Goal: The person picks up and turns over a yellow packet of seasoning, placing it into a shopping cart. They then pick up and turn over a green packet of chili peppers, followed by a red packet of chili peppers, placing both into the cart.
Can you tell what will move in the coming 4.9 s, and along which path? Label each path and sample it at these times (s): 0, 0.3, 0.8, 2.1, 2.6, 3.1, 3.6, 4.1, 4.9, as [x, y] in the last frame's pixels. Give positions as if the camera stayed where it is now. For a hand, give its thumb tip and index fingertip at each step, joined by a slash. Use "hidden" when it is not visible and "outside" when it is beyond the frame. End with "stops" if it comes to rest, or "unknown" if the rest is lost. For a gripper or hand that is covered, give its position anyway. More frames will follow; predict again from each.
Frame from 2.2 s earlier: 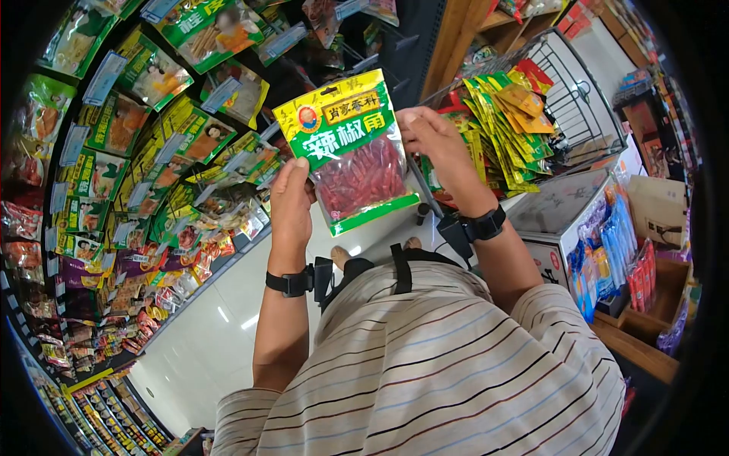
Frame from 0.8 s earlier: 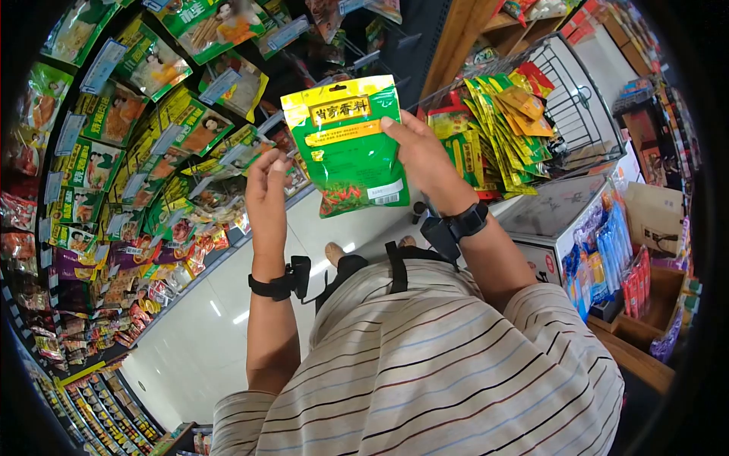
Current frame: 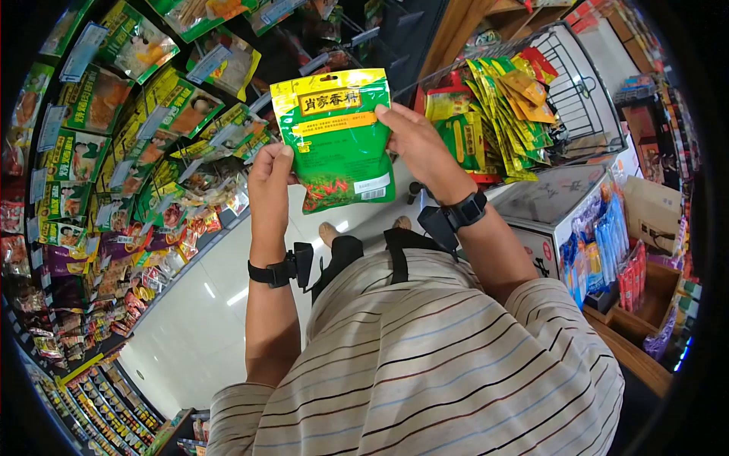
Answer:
green and yellow chili pepper packet: [335, 140] [339, 145] [313, 152] [267, 165] [255, 156] [255, 151] [263, 146] stops
green and yellow chili pepper packet: [461, 139] [461, 139] [461, 139] [461, 139] [461, 139] [461, 139] [461, 139] [461, 139] [471, 122]
left hand: [286, 149]/[292, 151] [295, 156]/[288, 145] [313, 170]/[311, 162] [251, 168]/[254, 169] [242, 162]/[245, 160] [242, 153]/[244, 153] [244, 169]/[246, 167] [294, 217]/[298, 224] [380, 183]/[369, 168]
right hand: [381, 108]/[365, 109] [366, 124]/[356, 129] [316, 189]/[312, 175] [271, 149]/[275, 152] [263, 141]/[264, 144] [262, 140]/[268, 134] [285, 165]/[283, 169] [356, 171]/[354, 171] [484, 130]/[484, 138]

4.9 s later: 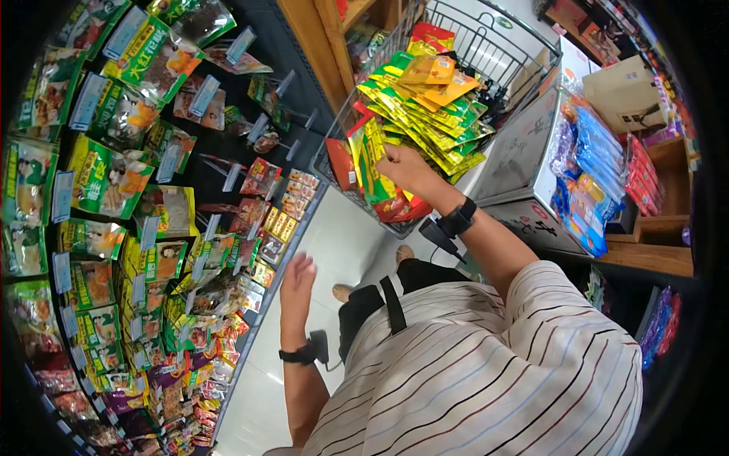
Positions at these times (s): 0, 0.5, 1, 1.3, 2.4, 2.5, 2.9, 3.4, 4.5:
green and yellow chili pepper packet: [371, 160] [321, 192] [308, 204] [310, 193] [346, 187] [340, 183] [287, 190] [252, 221] [252, 237]
left hand: [312, 267]/[304, 254] [305, 211]/[304, 197] [262, 230]/[280, 205] [279, 233]/[291, 216] [310, 211]/[314, 209] [305, 211]/[309, 211] [253, 221]/[256, 226] [224, 264]/[230, 265] [227, 269]/[231, 248]
right hand: [379, 165]/[388, 169] [347, 152]/[337, 160] [338, 175]/[328, 182] [345, 165]/[339, 174] [403, 192]/[412, 200] [394, 184]/[404, 195] [329, 172]/[332, 183] [277, 190]/[280, 199] [292, 209]/[277, 199]

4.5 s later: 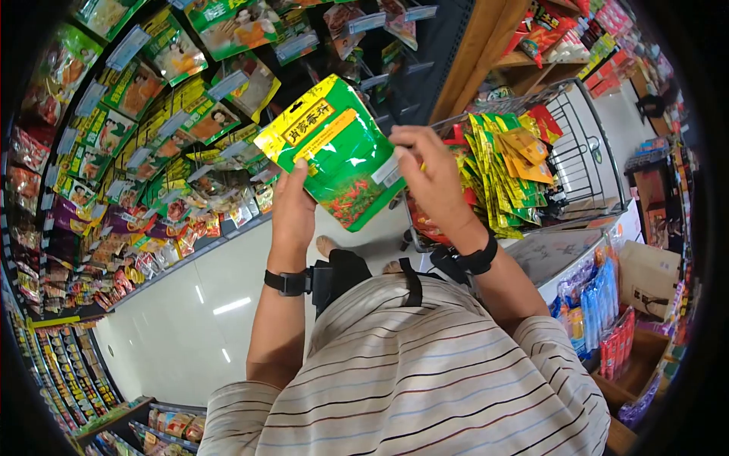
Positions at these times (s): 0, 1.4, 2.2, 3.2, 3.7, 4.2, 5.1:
green and yellow chili pepper packet: [335, 154] [323, 188] [243, 186] [289, 211] [275, 195] [272, 187] [264, 175]
left hand: [300, 160]/[313, 147] [275, 178]/[296, 169] [216, 179]/[229, 176] [270, 201]/[275, 202] [261, 188]/[265, 190] [255, 184]/[257, 184] [251, 180]/[254, 179]
right hand: [401, 156]/[397, 140] [355, 166]/[348, 169] [270, 167]/[276, 156] [292, 195]/[291, 197] [286, 180]/[289, 183] [279, 173]/[282, 175] [278, 168]/[279, 172]

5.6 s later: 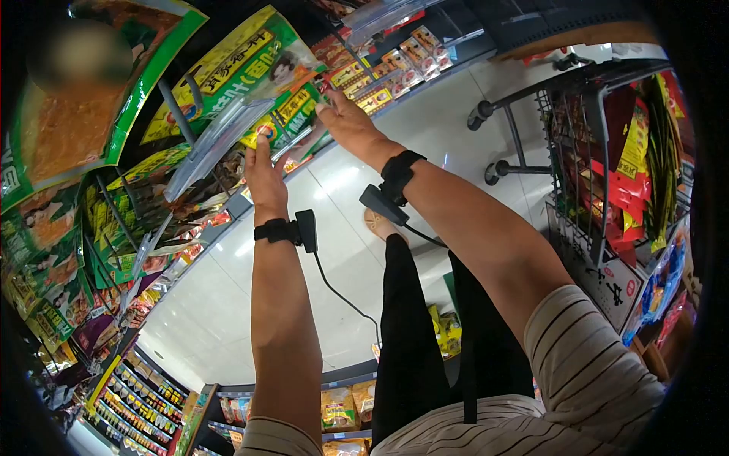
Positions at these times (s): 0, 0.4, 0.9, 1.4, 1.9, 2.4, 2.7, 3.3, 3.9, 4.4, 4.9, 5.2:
red chili pepper packet: [634, 146] [634, 146] [634, 146] [634, 146] [634, 148] hidden hidden [684, 296] [677, 302] [670, 296] [642, 307] [622, 324]
left hand: [260, 137]/[266, 133] [268, 172]/[275, 163] [405, 309]/[398, 298] [543, 382]/[518, 350] [534, 415]/[516, 389] [638, 351]/[627, 311] unknown
right hand: [316, 107]/[324, 96] [356, 181]/[357, 178] [547, 280]/[537, 278] [656, 235]/[651, 231] [651, 201]/[644, 187] unknown

